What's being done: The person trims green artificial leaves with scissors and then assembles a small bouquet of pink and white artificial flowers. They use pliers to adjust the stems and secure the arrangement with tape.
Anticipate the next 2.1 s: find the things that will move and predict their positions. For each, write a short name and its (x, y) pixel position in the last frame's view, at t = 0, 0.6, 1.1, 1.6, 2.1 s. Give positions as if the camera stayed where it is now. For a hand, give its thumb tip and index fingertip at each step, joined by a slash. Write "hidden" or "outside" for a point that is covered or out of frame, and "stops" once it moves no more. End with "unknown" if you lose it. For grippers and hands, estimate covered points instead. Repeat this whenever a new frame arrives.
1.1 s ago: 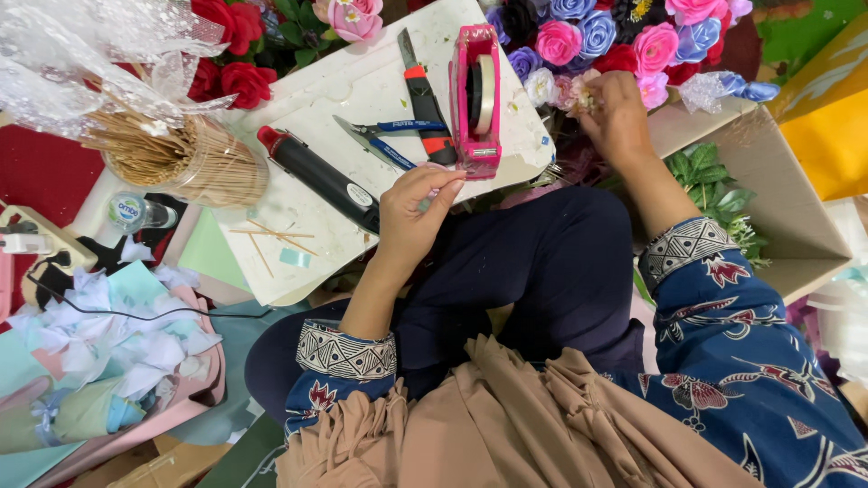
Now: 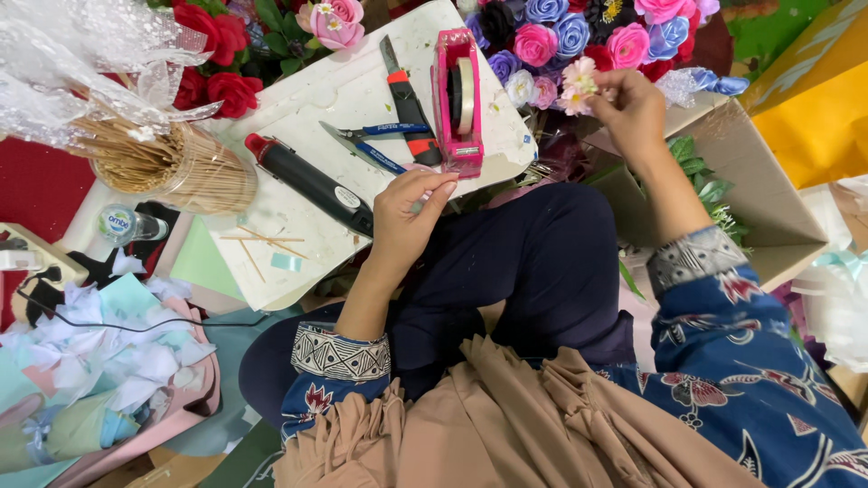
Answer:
pale pink artificial flower sprig: (579, 85) (467, 204) (246, 193) (210, 193) (166, 189)
black heat gun with red nozzle: (312, 184) (312, 184) (329, 201) (371, 205) (375, 227)
left hand: (450, 185)/(457, 179) (447, 242)/(450, 217) (251, 234)/(236, 215) (214, 236)/(208, 222) (210, 242)/(200, 221)
right hand: (589, 98)/(595, 84) (490, 210)/(494, 183) (318, 251)/(314, 192) (382, 281)/(356, 228) (404, 286)/(363, 260)

